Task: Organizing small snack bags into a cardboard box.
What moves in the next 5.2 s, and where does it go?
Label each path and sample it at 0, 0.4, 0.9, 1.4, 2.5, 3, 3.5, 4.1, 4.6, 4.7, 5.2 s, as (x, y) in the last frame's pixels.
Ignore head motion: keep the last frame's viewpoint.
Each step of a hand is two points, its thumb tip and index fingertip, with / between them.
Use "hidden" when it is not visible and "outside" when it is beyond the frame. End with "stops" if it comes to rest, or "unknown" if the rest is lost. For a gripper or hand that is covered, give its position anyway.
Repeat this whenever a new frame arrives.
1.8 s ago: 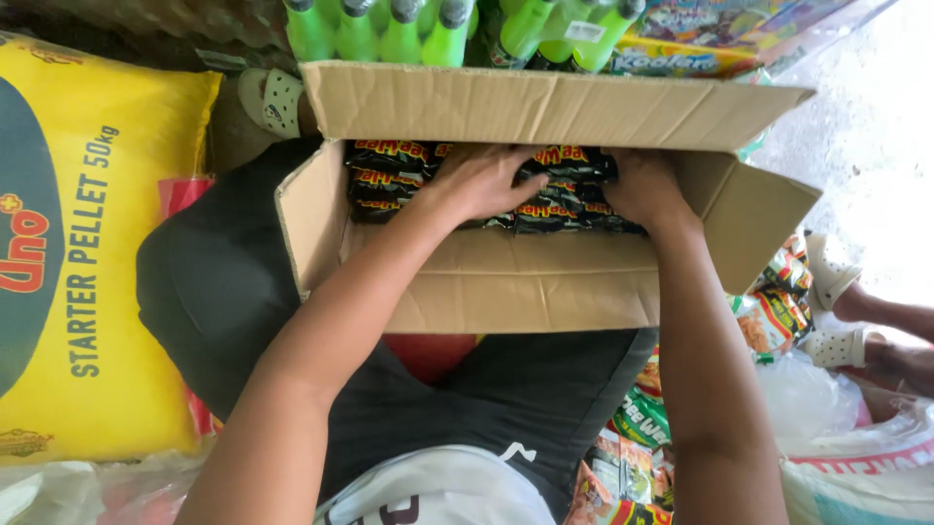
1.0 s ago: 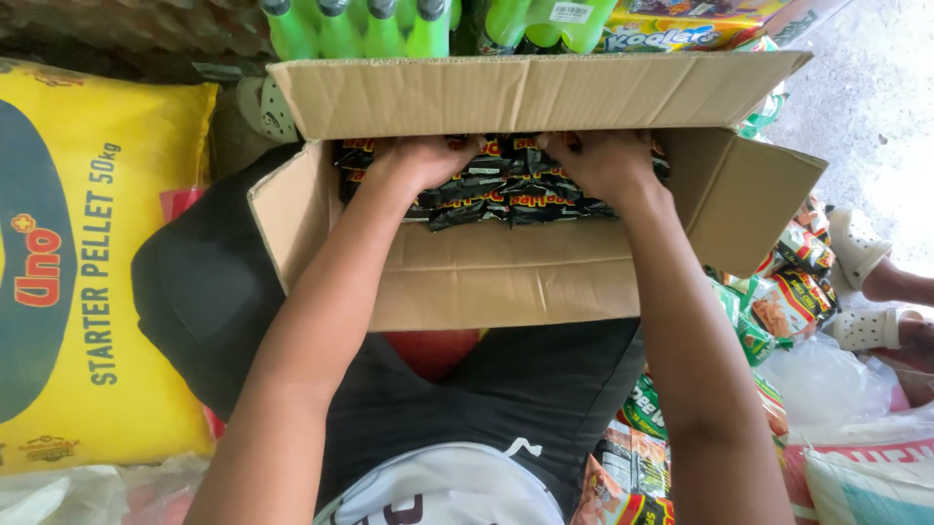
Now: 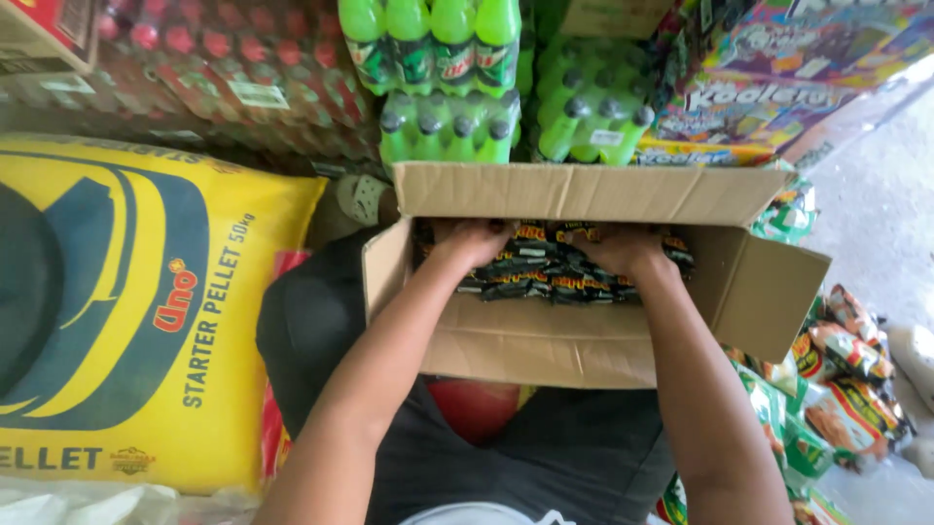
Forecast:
Pee Wee spicy chili snack bag: outside outside outside outside outside outside (594, 329) (548, 294) (520, 290) (503, 266) (458, 235)
left hand: (516, 221)/(494, 199) (505, 224)/(484, 202) (518, 239)/(496, 215) (516, 242)/(499, 224) (531, 256)/(512, 244) unknown
right hand: (567, 240)/(590, 206) (567, 250)/(590, 215) (577, 248)/(600, 216) (691, 377)/(676, 349) (746, 507)/(760, 511) outside (670, 339)/(675, 311) (597, 318)/(618, 280) (554, 320)/(531, 268) (539, 298)/(517, 244) (481, 243)/(467, 219)

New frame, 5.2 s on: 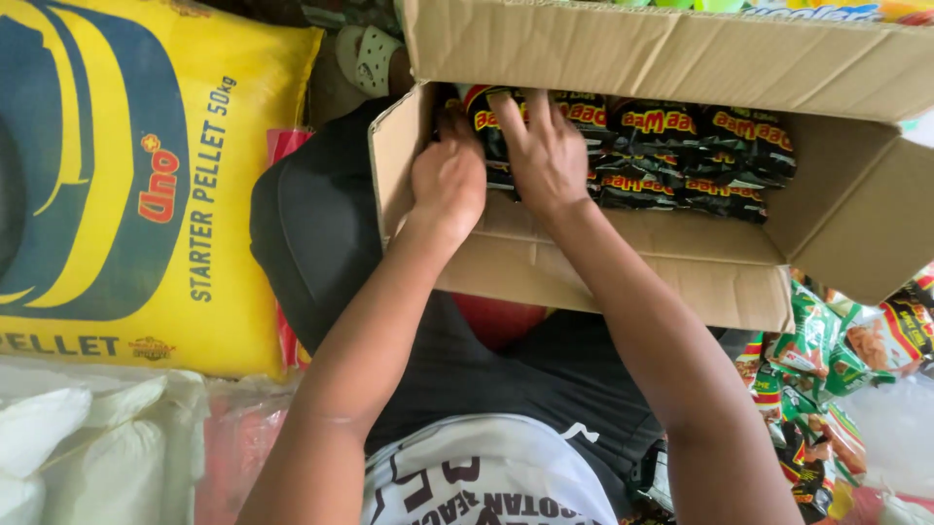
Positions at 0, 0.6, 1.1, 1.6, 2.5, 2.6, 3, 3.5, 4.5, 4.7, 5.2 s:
Pee Wee spicy chili snack bag: (493, 120) (472, 111) (477, 107) (471, 106) (485, 98) (488, 102) hidden hidden hidden hidden hidden
left hand: (463, 147)/(452, 105) (460, 178)/(461, 167) (461, 178)/(464, 132) (461, 187)/(455, 136) (482, 115)/(492, 78) (481, 108)/(491, 84) (482, 110)/(495, 92) (486, 111)/(493, 91) (493, 121)/(504, 86) (494, 109)/(506, 80) (501, 126)/(528, 74)
right hand: (521, 130)/(505, 94) (502, 117)/(491, 78) (505, 155)/(485, 116) (485, 160)/(495, 128) (538, 139)/(544, 90) (540, 139)/(541, 106) (512, 142)/(535, 124) (527, 147)/(523, 145) (559, 142)/(561, 89) (562, 143)/(562, 90) (570, 136)/(566, 86)

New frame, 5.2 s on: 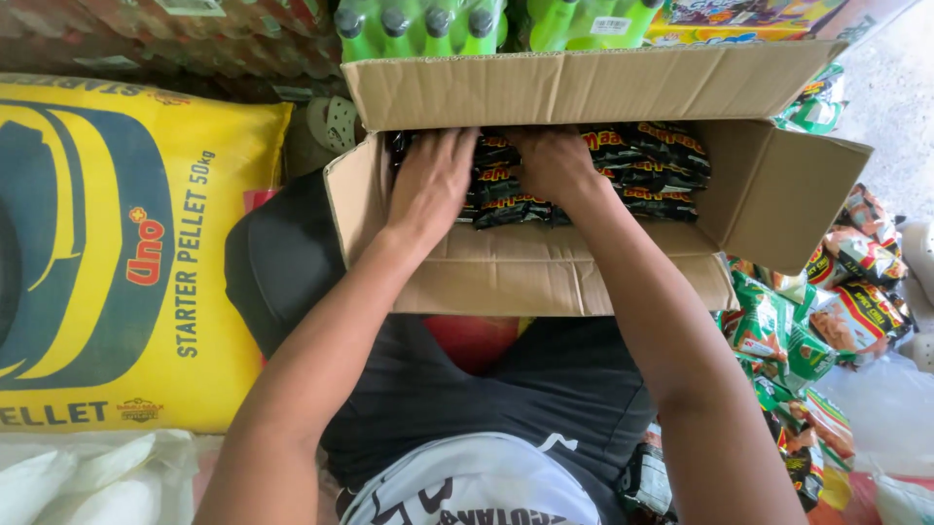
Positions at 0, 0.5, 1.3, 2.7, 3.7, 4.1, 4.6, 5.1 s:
Pee Wee spicy chili snack bag: (649, 474) (649, 474) (649, 474) (689, 446) (554, 234) (581, 257) (528, 155) (508, 150)
left hand: (452, 168)/(468, 124) (490, 188)/(483, 138) (503, 179)/(510, 138) (535, 196)/(539, 168) (555, 242)/(571, 212) (556, 240)/(580, 227) (512, 198)/(512, 145) (502, 197)/(504, 178)
right hand: (517, 171)/(508, 130) (518, 177)/(503, 143) (571, 146)/(582, 121) (684, 469)/(676, 435) (580, 285)/(616, 223) (608, 289)/(617, 231) (584, 193)/(563, 133) (541, 160)/(523, 130)

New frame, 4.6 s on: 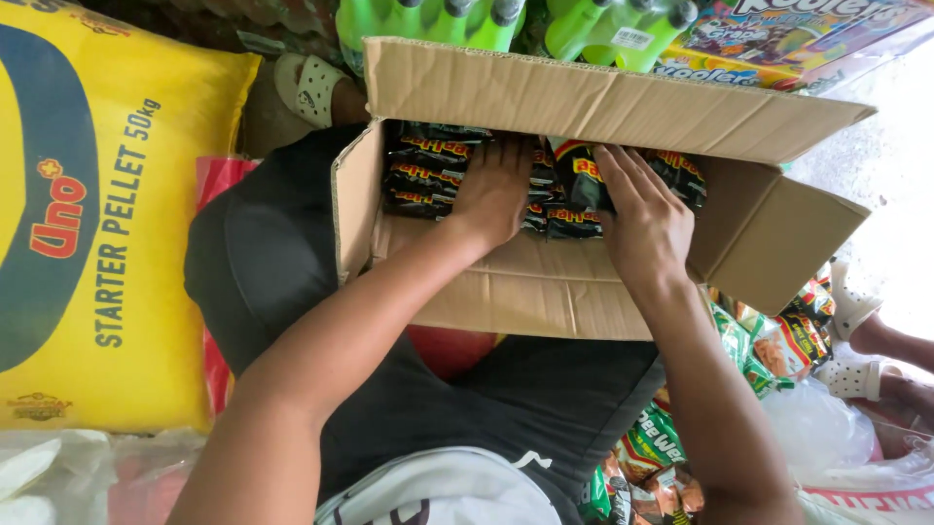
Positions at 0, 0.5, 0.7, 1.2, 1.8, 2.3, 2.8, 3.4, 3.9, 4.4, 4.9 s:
Pee Wee spicy chili snack bag: (581, 175) (540, 157) (533, 157) (528, 148) hidden hidden hidden hidden hidden hidden hidden
left hand: (515, 201)/(524, 144) (505, 198)/(509, 177) (487, 195)/(491, 185) (488, 188)/(491, 178) (518, 196)/(547, 154) (509, 195)/(542, 161) (518, 201)/(547, 169) (521, 201)/(547, 172) (527, 202)/(553, 164) (513, 174)/(536, 157) (456, 162)/(482, 128)
right hand: (606, 215)/(602, 150) (557, 167)/(546, 132) (544, 179)/(538, 136) (540, 161)/(532, 132) (595, 182)/(597, 145) (611, 205)/(613, 153) (641, 200)/(646, 140) (600, 164)/(611, 139) (607, 166)/(619, 139) (598, 211)/(618, 153) (545, 206)/(554, 146)

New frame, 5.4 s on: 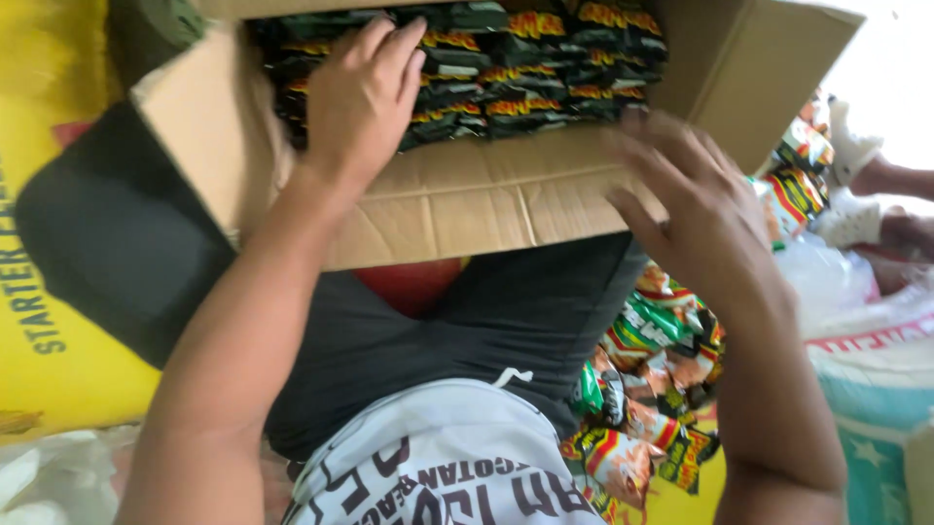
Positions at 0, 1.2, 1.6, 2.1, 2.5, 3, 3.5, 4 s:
Pee Wee spicy chili snack bag: (610, 394) (620, 364) (591, 297) (532, 118) (530, 144) (562, 115) (555, 24) (529, 18)
left hand: (416, 53)/(418, 22) (449, 57)/(453, 63) (543, 205)/(561, 138) (522, 124)/(514, 99) (526, 126)/(509, 143) (505, 85)/(534, 133) (495, 110)/(529, 46) (496, 116)/(519, 60)
right hand: (607, 200)/(608, 149) (629, 403)/(640, 389) (693, 359)/(714, 344) (557, 172)/(583, 110) (594, 175)/(617, 126) (613, 191)/(580, 124) (606, 80)/outside (554, 41)/outside

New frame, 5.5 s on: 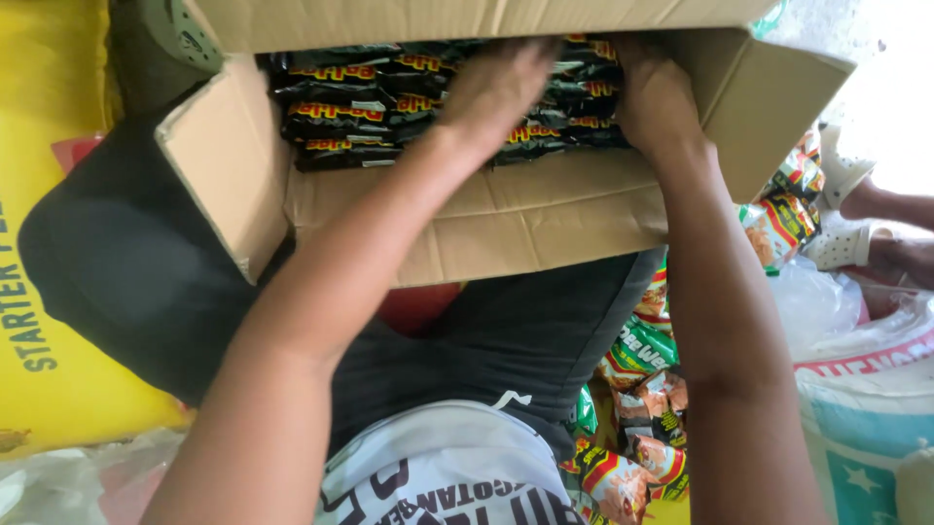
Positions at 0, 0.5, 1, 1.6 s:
orange and black snack bag: (652, 404) (652, 404) (652, 404) (637, 338)
left hand: (527, 64)/(558, 27) (526, 107)/(557, 73) (527, 144)/(541, 127) (593, 174)/(605, 134)
right hand: (635, 94)/(624, 50) (647, 116)/(640, 51) (658, 346)/(648, 327) (665, 364)/(640, 348)

